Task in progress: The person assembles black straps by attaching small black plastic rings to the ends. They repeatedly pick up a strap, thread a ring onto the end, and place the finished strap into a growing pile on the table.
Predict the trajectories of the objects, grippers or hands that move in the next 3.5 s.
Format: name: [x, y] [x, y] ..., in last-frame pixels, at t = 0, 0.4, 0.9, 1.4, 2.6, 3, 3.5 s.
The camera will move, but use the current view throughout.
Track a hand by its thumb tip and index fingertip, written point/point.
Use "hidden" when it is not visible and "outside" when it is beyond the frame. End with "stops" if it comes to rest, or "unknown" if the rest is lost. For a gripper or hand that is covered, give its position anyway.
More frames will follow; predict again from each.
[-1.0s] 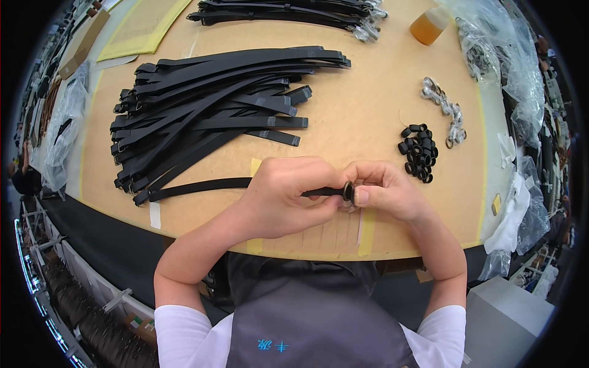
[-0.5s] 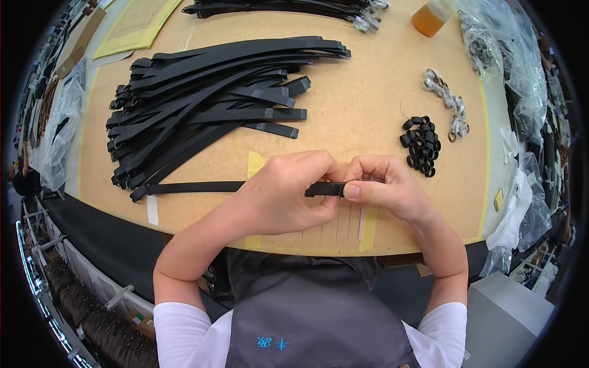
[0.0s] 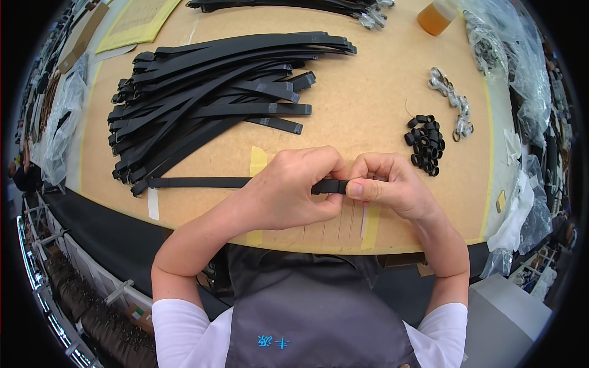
black strap with ring and clasp: [242, 182] [242, 183] [241, 178] [241, 179] [227, 190] [300, 171] outside
left hand: [334, 195]/[338, 178] [334, 194]/[339, 179] [336, 198]/[341, 182] [335, 199]/[341, 188] [333, 215]/[351, 183] [272, 192]/[280, 148] [242, 49]/[254, 21]
right hand: [352, 187]/[352, 191] [347, 189]/[351, 191] [347, 194]/[352, 191] [349, 196]/[351, 195] [354, 200]/[346, 203] [410, 152]/[424, 170] [399, 19]/[409, 26]

